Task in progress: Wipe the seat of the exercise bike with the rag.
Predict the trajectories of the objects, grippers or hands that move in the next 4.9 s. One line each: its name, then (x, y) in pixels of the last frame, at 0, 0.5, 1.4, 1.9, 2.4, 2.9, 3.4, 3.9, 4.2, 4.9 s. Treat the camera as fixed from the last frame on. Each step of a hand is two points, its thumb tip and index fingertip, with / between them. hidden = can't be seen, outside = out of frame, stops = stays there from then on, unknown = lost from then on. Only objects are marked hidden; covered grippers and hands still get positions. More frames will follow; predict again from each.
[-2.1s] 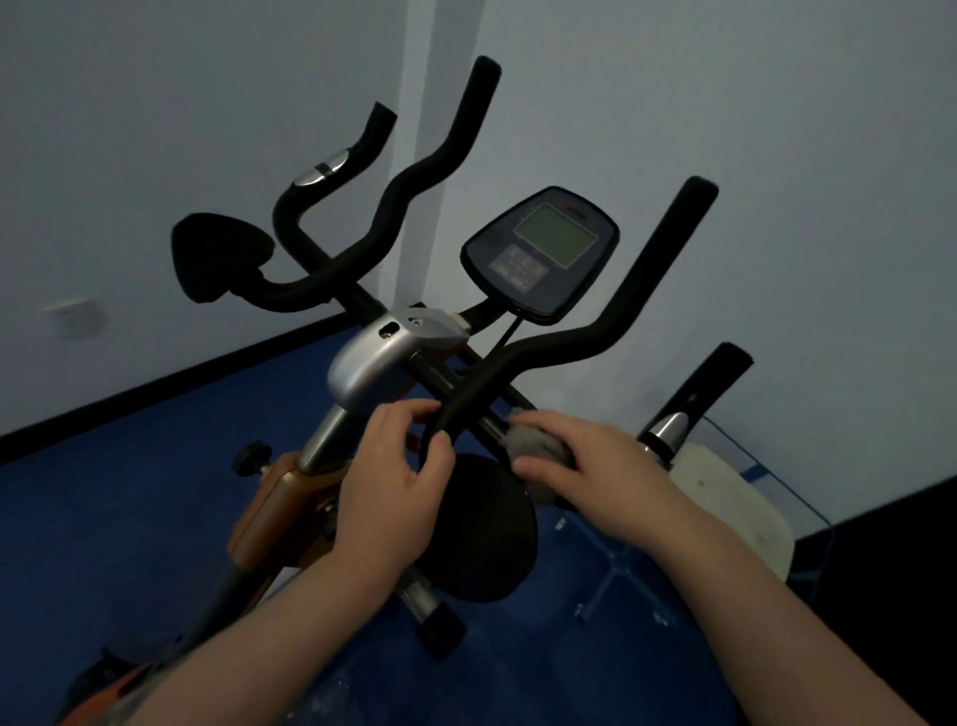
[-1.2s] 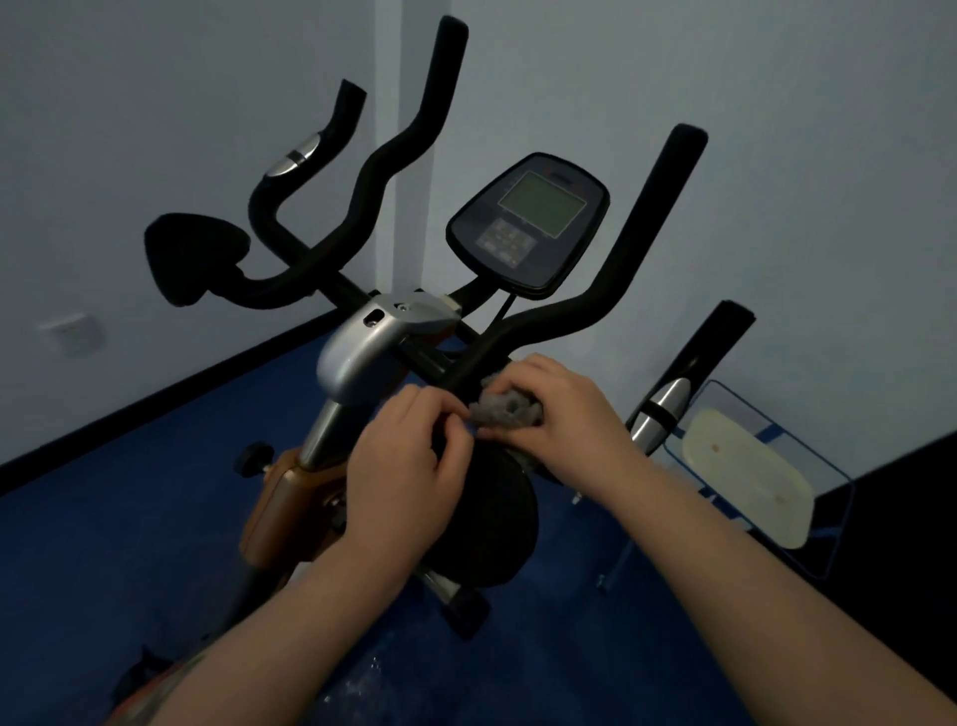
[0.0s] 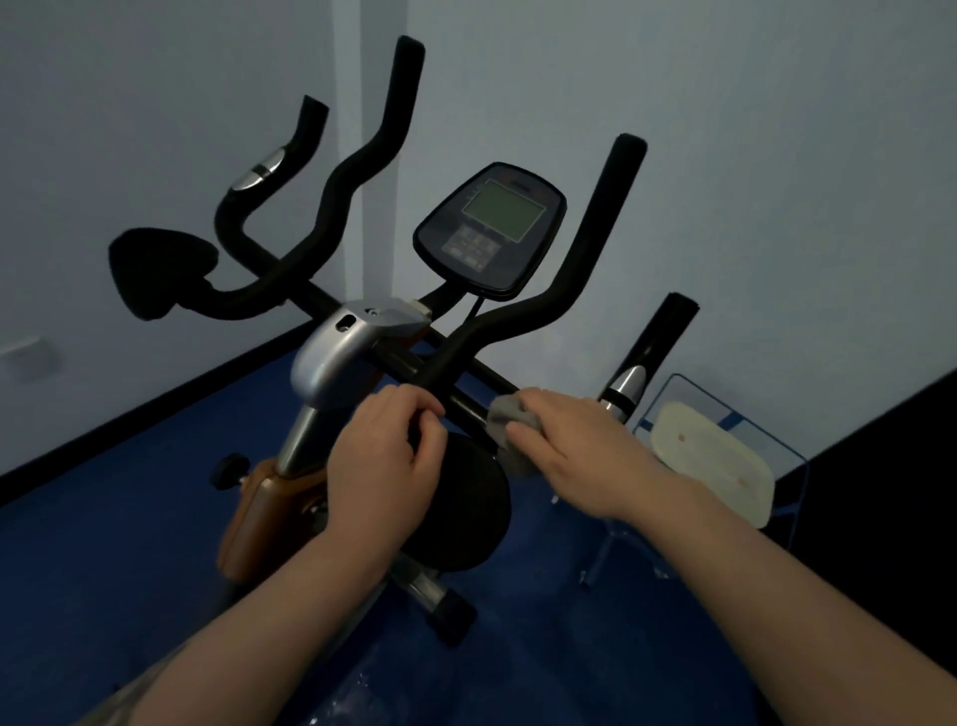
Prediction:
grey rag: (513, 430) (511, 447) (468, 399) (557, 433) (618, 380) (634, 351) (606, 377) (635, 336) (649, 296) (599, 416)
left hand: (428, 412)/(442, 414) (429, 414)/(440, 417) (427, 413)/(438, 419) (533, 409)/(553, 411) (570, 387)/(576, 392) (588, 411)/(566, 431) (603, 422)/(578, 414) (606, 420)/(583, 415) (607, 421)/(587, 413) (602, 429)/(567, 439)
right hand: (507, 420)/(512, 425) (491, 417)/(477, 390) (442, 395)/(454, 387) (546, 464)/(541, 419) (612, 407)/(602, 372) (631, 385)/(622, 346) (620, 407)/(595, 375) (647, 371)/(623, 332) (666, 328)/(645, 285) (616, 435)/(588, 397)

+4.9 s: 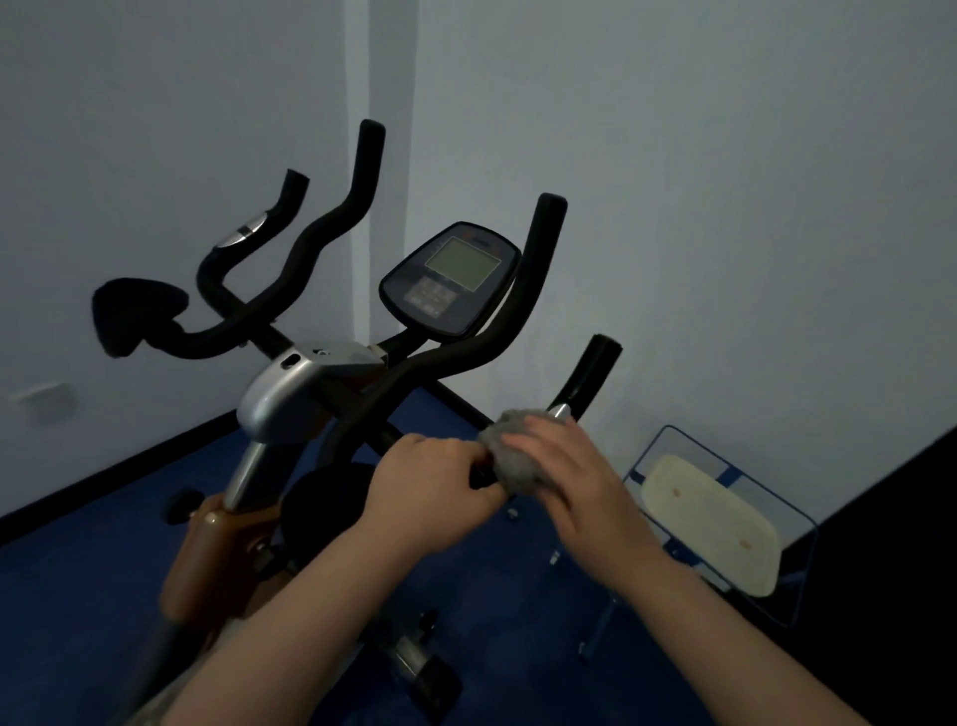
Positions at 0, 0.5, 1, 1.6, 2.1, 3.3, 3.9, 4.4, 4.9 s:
grey rag: (517, 451) (527, 475) (534, 641) outside outside outside outside outside outside
left hand: (518, 463)/(488, 473) (458, 443)/(473, 432) (522, 666)/(511, 614) outside outside outside outside outside outside
right hand: (533, 470)/(508, 431) (536, 469)/(538, 450) (548, 564)/(528, 580) outside outside outside outside outside outside

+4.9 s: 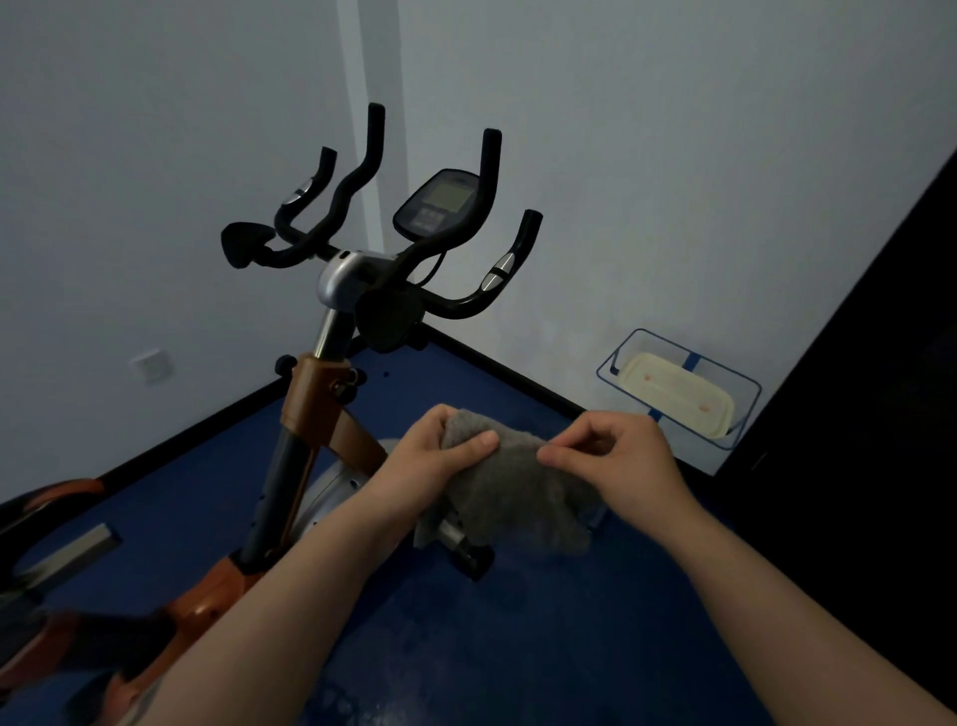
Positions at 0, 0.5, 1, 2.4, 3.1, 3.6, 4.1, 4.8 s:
grey rag: (511, 486) (524, 480) (518, 496) (533, 513) (219, 671) outside outside outside
left hand: (499, 435)/(484, 432) (475, 467)/(465, 463) (481, 482)/(485, 454) (517, 505)/(503, 491) (157, 664)/(157, 652) outside outside outside
right hand: (536, 455)/(548, 453) (552, 425)/(562, 429) (552, 440)/(566, 440) (542, 457)/(538, 482) (223, 594)/(228, 591) outside outside outside

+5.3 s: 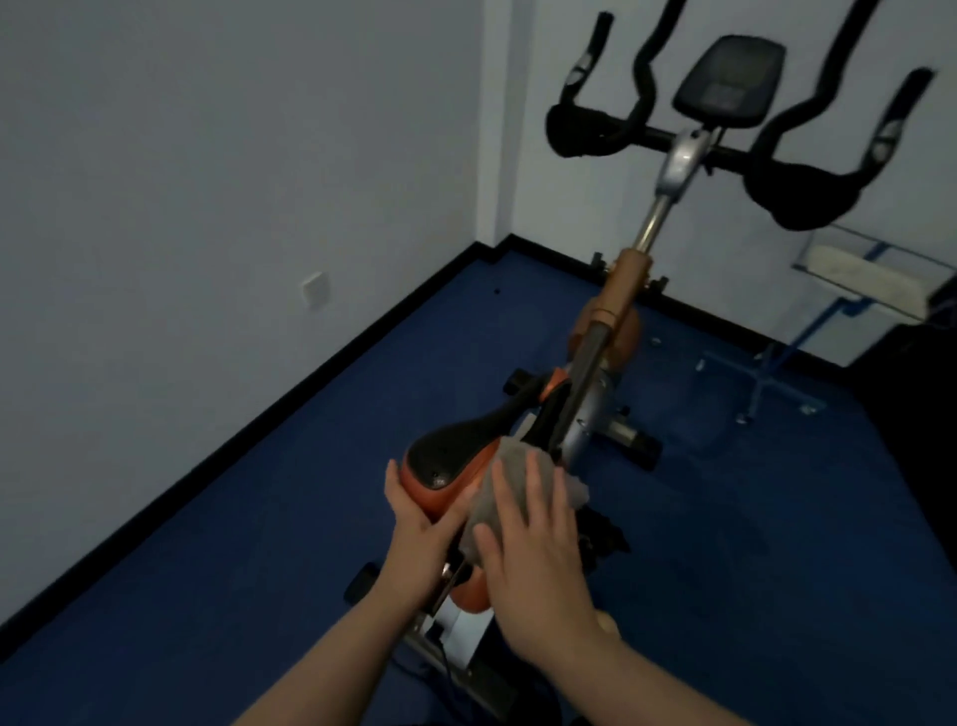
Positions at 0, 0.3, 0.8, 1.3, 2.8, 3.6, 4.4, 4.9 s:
grey rag: (520, 493) (505, 474) (511, 453) (526, 458) (535, 389) (451, 436) (424, 477) (414, 470)
left hand: (483, 492)/(403, 447) (470, 495)/(404, 451) (473, 489)/(420, 451) (473, 488)/(414, 448) (489, 467)/(405, 471) (515, 481)/(434, 490) (527, 502)/(458, 476) (531, 495)/(493, 477)
right hand: (478, 513)/(502, 449) (479, 486)/(507, 433) (499, 451)/(510, 419) (518, 447)/(561, 423) (524, 403)/(500, 403) (426, 424)/(408, 429) (408, 517)/(401, 516) (380, 483)/(392, 493)

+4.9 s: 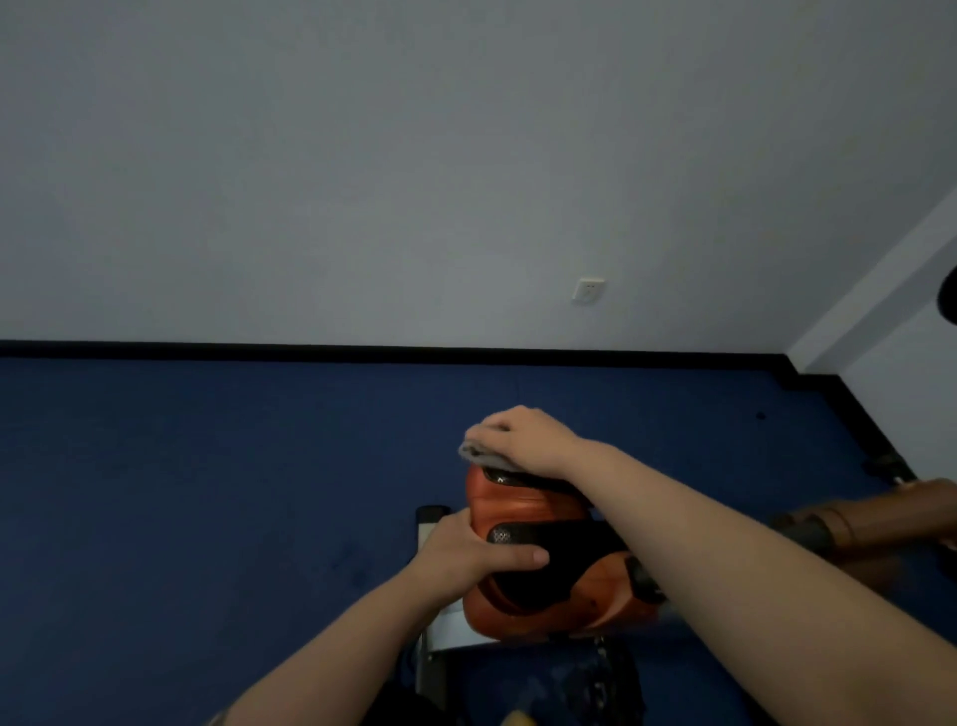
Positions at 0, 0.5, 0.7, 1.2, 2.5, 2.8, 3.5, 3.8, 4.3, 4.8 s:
grey rag: (493, 452) (499, 461) (556, 479) (569, 515) (567, 540) (610, 535) (660, 489) (646, 485) (576, 483) (524, 465)
left hand: (547, 563)/(537, 519) (545, 564)/(540, 519) (534, 561)/(531, 515) (504, 467)/(516, 427) (512, 468)/(532, 433) (544, 474)/(563, 447) (552, 484)/(559, 453) (553, 483)/(558, 445) (552, 557)/(476, 442) (555, 569)/(467, 454)
right hand: (463, 435)/(466, 452) (467, 489)/(454, 458) (540, 475)/(535, 421) (527, 520)/(548, 464) (553, 521)/(626, 550) (605, 506)/(626, 544) (679, 472)/(656, 477) (658, 466)/(644, 486) (552, 459)/(549, 448) (520, 457)/(500, 417)

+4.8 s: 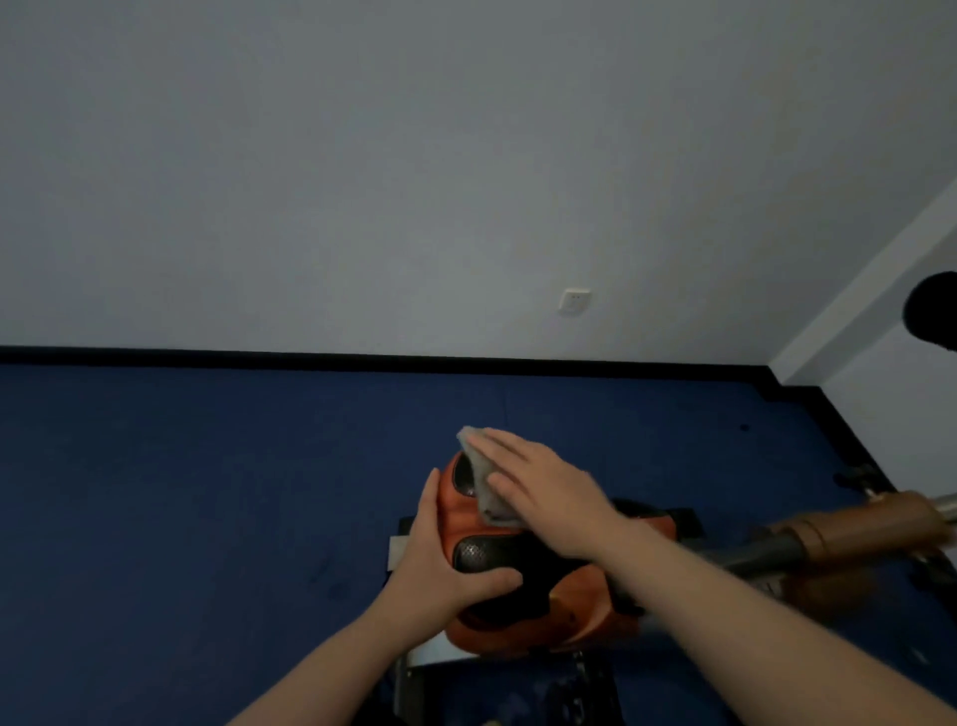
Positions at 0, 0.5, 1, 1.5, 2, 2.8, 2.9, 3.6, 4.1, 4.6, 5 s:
grey rag: (495, 476) (494, 462) (474, 468) (512, 468) (504, 466) (515, 533) (512, 546) (531, 530) (531, 536) (544, 549) (612, 541)
left hand: (522, 583)/(439, 465) (521, 586)/(478, 506) (510, 585)/(494, 516) (518, 593)/(494, 512) (452, 449)/(466, 425) (503, 461)/(529, 449) (511, 463)/(537, 453) (517, 464)/(541, 461) (518, 464)/(544, 459) (527, 459)/(546, 464) (544, 461)/(539, 471)
right hand: (491, 468)/(472, 428) (480, 442)/(481, 435) (424, 499)/(425, 470) (504, 450)/(501, 435) (480, 460)/(489, 445) (471, 508)/(510, 502) (464, 533)/(500, 529) (498, 520)/(558, 508) (500, 524)/(569, 528) (529, 529)/(601, 566) (606, 508)/(635, 559)

